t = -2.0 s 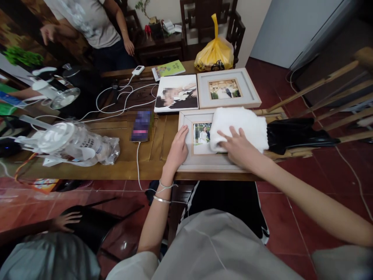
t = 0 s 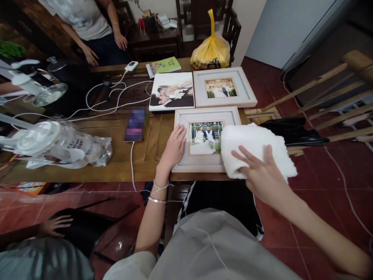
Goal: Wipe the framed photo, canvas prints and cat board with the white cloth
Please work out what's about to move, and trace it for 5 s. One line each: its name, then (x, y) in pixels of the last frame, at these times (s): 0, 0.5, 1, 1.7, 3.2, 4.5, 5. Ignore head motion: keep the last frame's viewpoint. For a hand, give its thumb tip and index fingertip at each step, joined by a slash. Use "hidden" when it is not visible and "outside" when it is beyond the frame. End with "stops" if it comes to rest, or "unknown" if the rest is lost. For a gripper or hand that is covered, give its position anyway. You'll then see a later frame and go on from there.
white cloth: (255, 151) (243, 118) (228, 152) (228, 154) (202, 119) (253, 121) (257, 136)
left hand: (186, 137)/(189, 128) (187, 138)/(188, 128) (187, 138)/(188, 128) (188, 138)/(188, 129) (184, 137)/(180, 120) (179, 142)/(187, 128) (179, 142)/(187, 127)
right hand: (248, 174)/(235, 176) (235, 135)/(223, 133) (236, 170)/(212, 166) (228, 172)/(206, 170) (194, 136)/(184, 135) (247, 137)/(235, 137) (253, 156)/(237, 157)

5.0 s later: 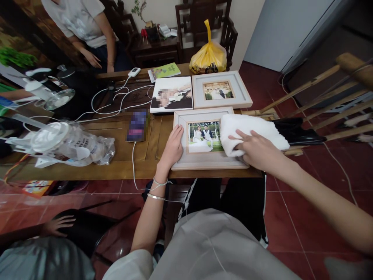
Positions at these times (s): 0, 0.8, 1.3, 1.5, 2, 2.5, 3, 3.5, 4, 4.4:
white cloth: (252, 135) (202, 147) (236, 94) (229, 119) (227, 143) (225, 127) (221, 133) (222, 139) (213, 124) (214, 134)
left hand: (178, 141)/(186, 127) (179, 132)/(182, 122) (180, 139)/(186, 127) (178, 141)/(185, 127) (177, 142)/(186, 128) (178, 142)/(187, 129) (178, 142)/(187, 128) (178, 142)/(187, 128) (178, 142)/(186, 129) (182, 139)/(187, 128)
right hand: (249, 154)/(234, 155) (189, 162)/(183, 162) (228, 117)/(215, 116) (223, 136)/(215, 134) (224, 159)/(207, 154) (219, 143)/(209, 140) (219, 149)/(202, 147) (215, 157)/(204, 154) (209, 140)/(195, 136) (210, 151)/(196, 151)

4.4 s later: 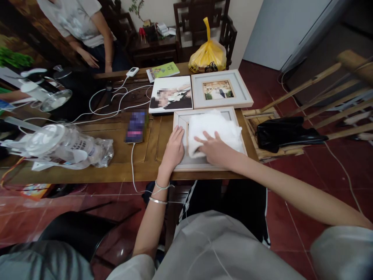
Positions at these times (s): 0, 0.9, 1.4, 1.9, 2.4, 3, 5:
white cloth: (214, 135) (199, 128) (230, 140) (205, 133) (237, 129) (229, 156) (230, 167)
white-framed garden wedding photo: (208, 138) (208, 138) (208, 138) (208, 138) (208, 138) (208, 138) (221, 85)
left hand: (181, 140)/(186, 128) (181, 142)/(179, 119) (182, 140)/(187, 129) (182, 138)/(186, 127) (185, 140)/(188, 130) (186, 138)/(184, 125) (198, 88)/(194, 92)
right hand: (210, 152)/(197, 152) (188, 146)/(182, 143) (226, 156)/(212, 155) (203, 150)/(191, 151) (235, 145)/(221, 145) (234, 173)/(216, 178) (246, 86)/(250, 88)

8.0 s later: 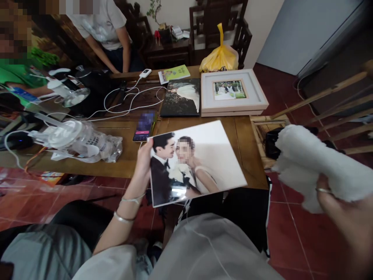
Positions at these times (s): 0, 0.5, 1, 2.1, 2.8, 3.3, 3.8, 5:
white cloth: (318, 167) (252, 169) (249, 169) (244, 174) (239, 147) (237, 147) (238, 143) (224, 165)
white canvas print of a wedding couple: (195, 163) (210, 153) (210, 151) (212, 145) stops
left hand: (155, 138)/(159, 142) (188, 126)/(186, 132) (194, 153)/(185, 136) (196, 149)/(196, 138) (197, 148)/(194, 135) (194, 148)/(193, 132) (187, 144)/(191, 131) (187, 144)/(191, 132)
right hand: (316, 178)/(325, 166) (246, 185)/(237, 188) (247, 183)/(247, 196) (246, 190)/(242, 200) (238, 161)/(228, 164) (239, 161)/(228, 161) (235, 158)/(226, 159) (219, 182)/(209, 185)

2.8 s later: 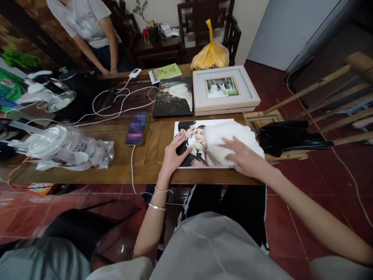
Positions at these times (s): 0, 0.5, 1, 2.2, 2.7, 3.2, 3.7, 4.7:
white cloth: (234, 144) (232, 144) (232, 140) (219, 164) (208, 130) (212, 151) (206, 136) (211, 145)
left hand: (192, 148)/(188, 135) (189, 148)/(187, 132) (182, 145)/(185, 132) stops
right hand: (233, 159)/(223, 163) (235, 158)/(223, 160) (230, 156)/(222, 157) (216, 182)/(206, 185) (207, 137)/(199, 136) (209, 170)/(196, 170) (208, 145)/(197, 144) (212, 148)/(205, 151)

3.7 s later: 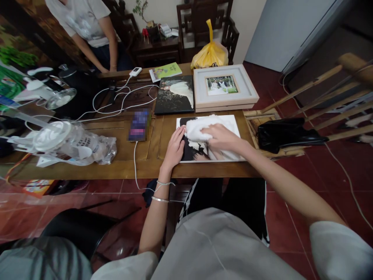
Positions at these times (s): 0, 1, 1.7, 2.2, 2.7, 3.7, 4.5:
white cloth: (209, 131) (214, 139) (214, 160) (194, 122) (236, 122) hidden (226, 123)
right hand: (210, 139)/(200, 139) (214, 142)/(207, 145) (212, 178)/(201, 182) (189, 127)/(180, 128) (239, 133)/(229, 132) unknown

